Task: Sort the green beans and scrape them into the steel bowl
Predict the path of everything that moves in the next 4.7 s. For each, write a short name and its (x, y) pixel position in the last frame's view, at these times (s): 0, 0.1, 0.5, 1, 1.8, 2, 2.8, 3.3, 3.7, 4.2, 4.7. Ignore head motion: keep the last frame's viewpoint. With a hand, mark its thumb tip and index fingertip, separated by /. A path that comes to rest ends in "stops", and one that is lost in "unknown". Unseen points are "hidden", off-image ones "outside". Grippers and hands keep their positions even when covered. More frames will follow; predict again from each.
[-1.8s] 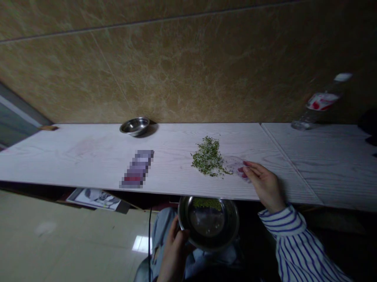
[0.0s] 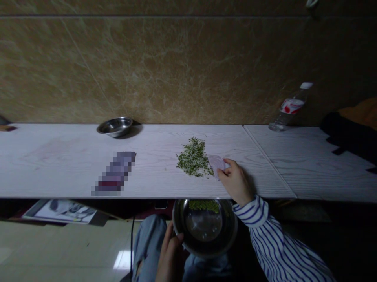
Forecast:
clear plastic semicircular scraper: (217, 166) (214, 166) (218, 170) (212, 183) (212, 157) (222, 152) (223, 165) (229, 167) (229, 171) (225, 169) (223, 172)
right hand: (219, 169)/(220, 161) (215, 170)/(216, 162) (220, 172)/(220, 164) (223, 181)/(219, 178) (218, 155)/(214, 153) (228, 153)/(226, 150) (232, 166)/(230, 163) (236, 170)/(234, 166) (236, 173)/(234, 169) (233, 171)/(230, 167) (232, 173)/(229, 170)

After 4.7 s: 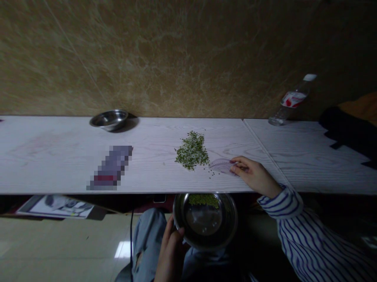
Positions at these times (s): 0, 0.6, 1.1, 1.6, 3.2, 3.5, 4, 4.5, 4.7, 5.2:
large steel bowl: (206, 220) (205, 220) (204, 219) (205, 220) hidden (202, 219) (201, 219) (201, 218) (199, 218) (197, 217)
clear plastic semicircular scraper: (223, 166) (221, 165) (225, 152) (220, 162) (220, 162) (218, 161) (214, 163) (217, 162) (212, 164) (207, 166)
right hand: (231, 167)/(228, 164) (230, 165)/(227, 162) (232, 154)/(229, 151) (229, 162)/(227, 159) (227, 163)/(225, 160) (224, 163)/(222, 160) (222, 164)/(220, 161) (222, 162)/(219, 159) (220, 164)/(217, 161) (217, 165)/(213, 162)

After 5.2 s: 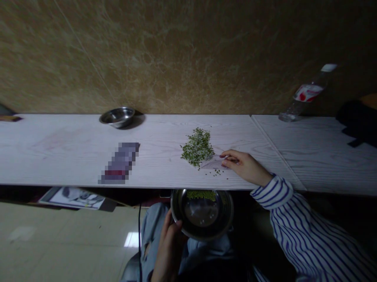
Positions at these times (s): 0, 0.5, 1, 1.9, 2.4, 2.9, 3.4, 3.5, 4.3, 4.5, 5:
large steel bowl: (202, 213) (202, 213) (200, 212) (211, 213) (206, 212) (192, 213) (193, 218) (199, 219) (200, 215) stops
clear plastic semicircular scraper: (213, 163) (211, 163) (211, 165) (223, 170) (212, 176) (199, 176) (217, 172) (223, 169) (195, 164) (198, 156) (202, 150)
left hand: (180, 216)/(178, 199) (179, 217)/(177, 200) (178, 217)/(176, 202) (188, 217)/(187, 200) (182, 217)/(181, 201) (170, 221)/(169, 205) (173, 229)/(172, 211) (175, 229)/(173, 212) (178, 218)/(175, 208) (177, 216)/(176, 206) (178, 216)/(174, 204)
right hand: (223, 162)/(219, 159) (219, 161)/(214, 158) (220, 162)/(216, 160) (232, 174)/(230, 168) (222, 178)/(219, 174) (209, 175)/(204, 171) (227, 173)/(224, 168) (232, 170)/(229, 165) (205, 164)/(200, 160) (206, 158)/(202, 154) (210, 149)/(206, 145)

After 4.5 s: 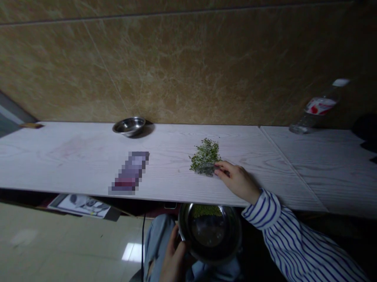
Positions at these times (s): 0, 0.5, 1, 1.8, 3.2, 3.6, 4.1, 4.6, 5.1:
clear plastic semicircular scraper: (207, 168) (211, 162) (212, 157) (208, 171) (228, 181) (231, 181) (233, 182) (227, 184) (225, 182)
right hand: (216, 171)/(211, 166) (219, 161)/(215, 157) (220, 158)/(215, 154) (217, 170)/(211, 167) (238, 182)/(232, 178) (243, 182)/(237, 178) (244, 183)/(239, 178) (238, 186)/(233, 181) (236, 183)/(230, 178)

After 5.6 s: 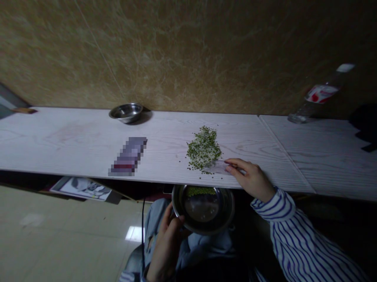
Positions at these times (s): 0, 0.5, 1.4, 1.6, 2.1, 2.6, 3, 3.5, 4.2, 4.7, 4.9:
clear plastic semicircular scraper: (217, 167) (216, 168) (213, 174) (214, 171) (217, 162) (213, 166) (215, 170) (206, 170) (209, 165) (207, 163) (205, 164)
right hand: (228, 167)/(223, 163) (227, 168)/(222, 165) (225, 175)/(219, 170) (226, 172)/(221, 167) (225, 164)/(221, 159) (223, 168)/(218, 162) (224, 170)/(219, 164) (216, 171)/(211, 166) (218, 167)/(214, 162) (216, 166)/(212, 161) (215, 167)/(211, 161)

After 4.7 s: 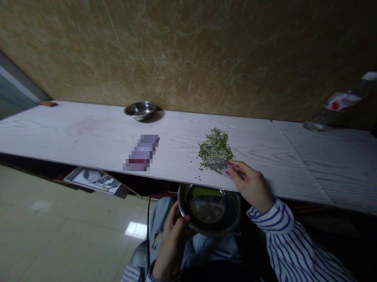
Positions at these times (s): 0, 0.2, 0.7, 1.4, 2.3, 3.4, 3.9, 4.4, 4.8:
large steel bowl: (209, 208) (210, 208) (209, 208) (205, 207) (203, 206) (195, 203) (192, 203) (192, 202) (197, 202)
clear plastic semicircular scraper: (219, 165) (217, 166) (217, 167) (216, 167) (217, 163) (209, 159) (194, 153) (179, 158) (187, 172)
left hand: (188, 213)/(185, 197) (188, 212)/(185, 197) (188, 213)/(185, 197) (183, 211)/(178, 197) (181, 211)/(176, 197) (174, 209)/(171, 196) (172, 208)/(168, 195) (171, 209)/(169, 196) (176, 209)/(174, 196)
right hand: (229, 169)/(224, 164) (228, 169)/(223, 164) (226, 170)/(221, 165) (225, 170)/(222, 165) (225, 166)/(222, 160) (217, 162)/(213, 157) (204, 153)/(198, 150) (188, 155)/(183, 154) (195, 166)/(191, 168)

